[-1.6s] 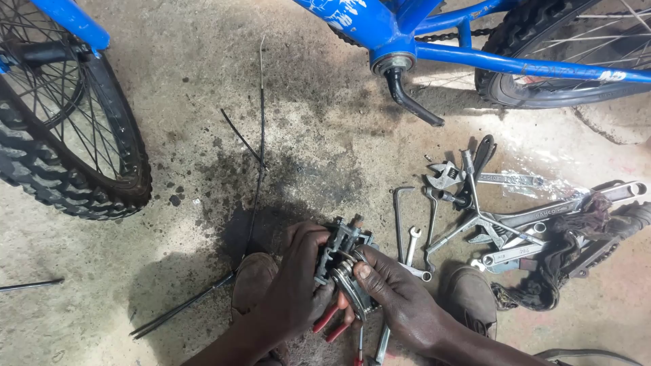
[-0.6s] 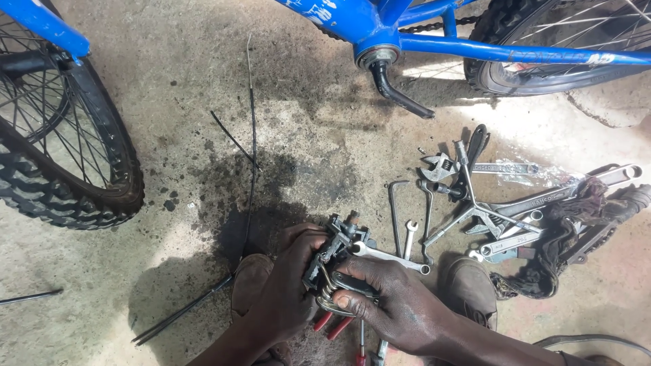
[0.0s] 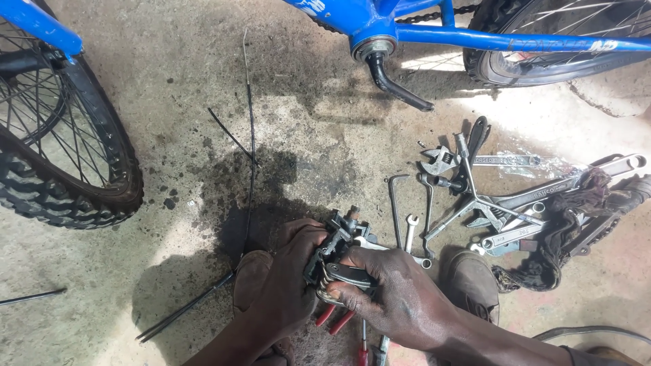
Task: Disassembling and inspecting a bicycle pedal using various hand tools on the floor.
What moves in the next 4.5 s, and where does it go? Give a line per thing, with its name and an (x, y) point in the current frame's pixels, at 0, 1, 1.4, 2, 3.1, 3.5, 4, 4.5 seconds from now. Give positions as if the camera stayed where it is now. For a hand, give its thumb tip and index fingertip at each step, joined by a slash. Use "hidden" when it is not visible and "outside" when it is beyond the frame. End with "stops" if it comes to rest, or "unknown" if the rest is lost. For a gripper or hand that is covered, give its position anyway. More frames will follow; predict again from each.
dark bicycle pedal with orange reflector: (331, 249) (336, 245) (340, 242) (342, 238) (337, 247) (338, 245) (319, 251) (339, 234)
folding hex key set: (344, 280) (349, 274) (348, 278) (344, 267) (343, 268) (327, 276) (291, 269) (311, 224)
left hand: (347, 274)/(333, 243) (340, 262)/(339, 241) (350, 271)/(337, 243) (326, 268)/(342, 234) (338, 296)/(341, 245) (310, 234)/(327, 255) (262, 231)/(286, 230) (266, 206)/(319, 203)
right hand: (330, 292)/(345, 292) (333, 281)/(345, 288) (331, 280)/(347, 290) (329, 274)/(346, 271) (335, 281)/(355, 268) (327, 295)/(328, 262) (347, 260)/(355, 236) (375, 226)/(364, 229)

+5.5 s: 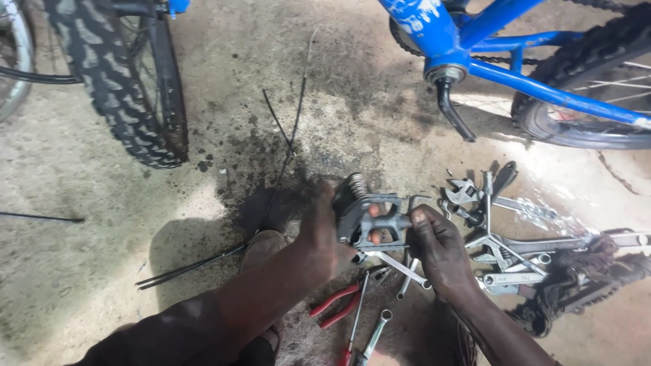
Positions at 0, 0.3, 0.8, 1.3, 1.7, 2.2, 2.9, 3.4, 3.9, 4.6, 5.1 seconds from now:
dark bicycle pedal with orange reflector: (380, 223) (348, 218) (353, 231) (353, 244) (357, 239) (362, 244) (368, 275) (376, 280) (377, 268) (376, 263) (374, 256)
folding hex key set: (351, 206) (313, 211) (315, 230) (362, 260) (342, 268) (314, 259) (323, 271) (327, 278) (324, 270) (320, 273) (329, 274)
silver combination wrench: (400, 267) (400, 267) (421, 231) (382, 242) (360, 254) (424, 249) (432, 250) (427, 267) (420, 268) (426, 259) (421, 260)
left hand: (327, 184)/(360, 190) (331, 230)/(326, 203) (303, 201)/(332, 215) (325, 211)/(348, 226) (303, 200)/(355, 223) (340, 253)/(302, 200) (317, 204)/(362, 238) (328, 209)/(362, 243) (323, 201)/(357, 230) (313, 191)/(353, 229) (315, 192)/(347, 225)
right hand: (418, 213)/(406, 236) (405, 240)/(403, 243) (417, 243)/(414, 251) (358, 268)/(359, 232) (370, 268)/(368, 245) (434, 228)/(434, 254) (429, 263)/(440, 242) (429, 273)/(434, 263) (418, 267)/(413, 279) (436, 254)/(434, 259) (423, 266)/(386, 266)

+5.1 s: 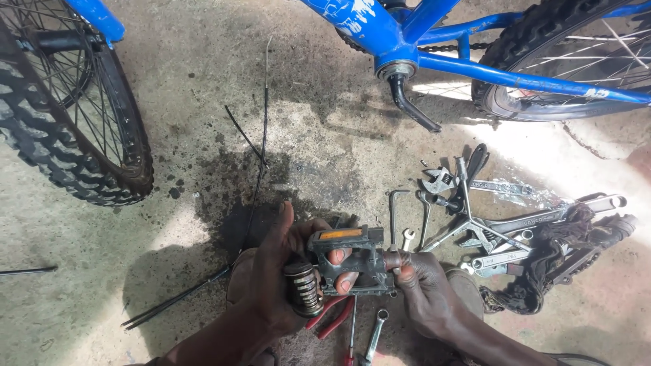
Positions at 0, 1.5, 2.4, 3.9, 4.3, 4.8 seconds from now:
dark bicycle pedal with orange reflector: (351, 262) (376, 250) (364, 250) (347, 221) (345, 218) (340, 219)
folding hex key set: (304, 289) (340, 281) (320, 300) (341, 275) stops
silver combination wrench: (399, 260) (452, 237) (424, 237) (411, 231) stops
left hand: (285, 206)/(319, 236) (336, 254)/(348, 240) (353, 269)/(363, 267) (349, 236)/(351, 225) (345, 235)/(346, 222) (338, 229)/(347, 219)
right hand: (401, 266)/(367, 270) (413, 253)/(417, 257) (405, 243)/(402, 264) (384, 252)/(376, 244) (382, 250)/(376, 241) (375, 255)/(373, 249)

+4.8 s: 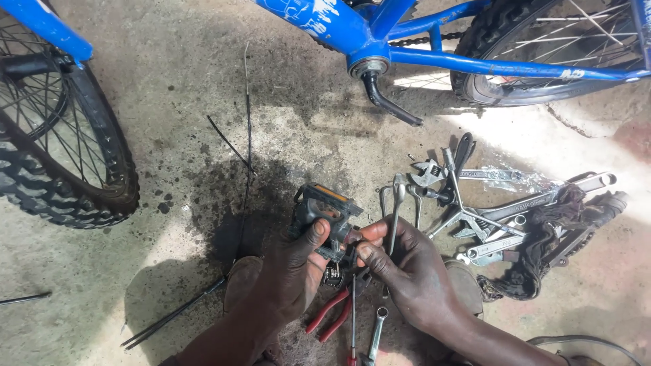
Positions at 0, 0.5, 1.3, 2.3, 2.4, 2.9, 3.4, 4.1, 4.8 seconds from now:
dark bicycle pedal with orange reflector: (325, 219) (325, 221) (326, 219) (312, 224) (309, 227) (315, 225) (342, 231) (348, 259) (310, 252)
silver combination wrench: (394, 226) (409, 231) (403, 232) (392, 223) (386, 225) (396, 230) (396, 229) (408, 241) (420, 219)
left hand: (323, 229)/(333, 218) (321, 236)/(331, 225) (330, 238)/(325, 229) (303, 248)/(298, 215) (300, 250)/(297, 221) (309, 245)/(305, 222) (330, 250)/(336, 232) (336, 268)/(342, 248) (313, 270)/(315, 256)
right hand: (363, 251)/(362, 246) (366, 260)/(372, 244) (372, 253)/(374, 254) (363, 258)/(378, 255) (362, 259)/(377, 256) (366, 257)/(380, 258) (367, 256)/(368, 252) (374, 269)/(370, 239) (412, 229)/(409, 223)

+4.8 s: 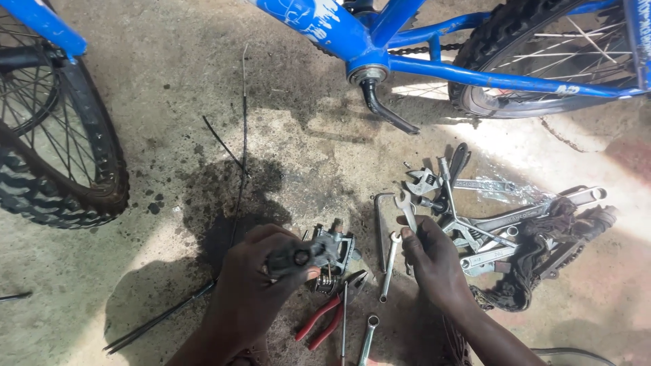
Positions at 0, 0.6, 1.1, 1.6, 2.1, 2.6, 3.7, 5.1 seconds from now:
dark bicycle pedal with orange reflector: (300, 257) (286, 258) (258, 243) (260, 252) (237, 264) (204, 270) (310, 243) (292, 260)
silver combination wrench: (410, 226) (410, 232) (403, 251) (401, 244) (402, 250) (412, 243) stops
Y-shaped socket wrench: (455, 219) (455, 219) (455, 219) (455, 219) (455, 219) (455, 219) (460, 178) (426, 214)
left hand: (303, 275)/(305, 261) (290, 277)/(284, 262) (263, 261)/(261, 243) (255, 264)/(253, 254) (228, 261)/(232, 253) (188, 272)/(200, 262) (303, 239)/(302, 224) (284, 254)/(287, 246)
right hand: (402, 235)/(399, 229) (402, 244)/(417, 239) (358, 326)/(345, 303) (391, 257)/(399, 260) (402, 256)/(407, 262) (377, 280)/(379, 274) (444, 205)/(456, 188) (424, 225)/(430, 212)

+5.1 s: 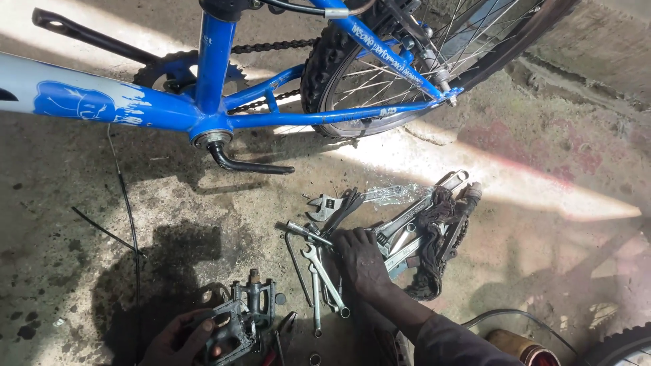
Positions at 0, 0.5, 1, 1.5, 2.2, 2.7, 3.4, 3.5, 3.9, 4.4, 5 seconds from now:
dark bicycle pedal with orange reflector: (219, 333) (220, 328) (213, 325) (209, 326) (212, 327) (217, 327) (220, 325) (221, 325) (222, 321) (226, 334) (237, 343)
Y-shaped socket wrench: (331, 244) (341, 236) (340, 241) (322, 230) stops
dark dirty rag: (433, 234) (433, 234) (433, 234) (435, 218) (429, 234) (437, 244) (379, 220) stops
thin bent metal wire: hidden hidden hidden hidden hidden hidden hidden (462, 293) (410, 305) (285, 333) (252, 336)
left hand: (206, 331)/(211, 320) (202, 324)/(207, 313) (195, 319)/(200, 309) (188, 320)/(194, 308) (194, 325)/(201, 315) (196, 323)/(203, 311) (197, 318)/(204, 311) (200, 319)/(206, 312) (203, 315)/(209, 306) (175, 320)/(203, 310) (204, 308)/(230, 307)
right hand: (331, 255)/(334, 240) (327, 239)/(332, 236) (334, 236)/(347, 244) (402, 250)/(404, 255) (433, 271)/(432, 265) (444, 281)/(477, 280) (473, 295)/(475, 291) (461, 299)/(462, 293) (458, 307)/(467, 316) (311, 334)/(303, 329) (271, 337)/(270, 320)

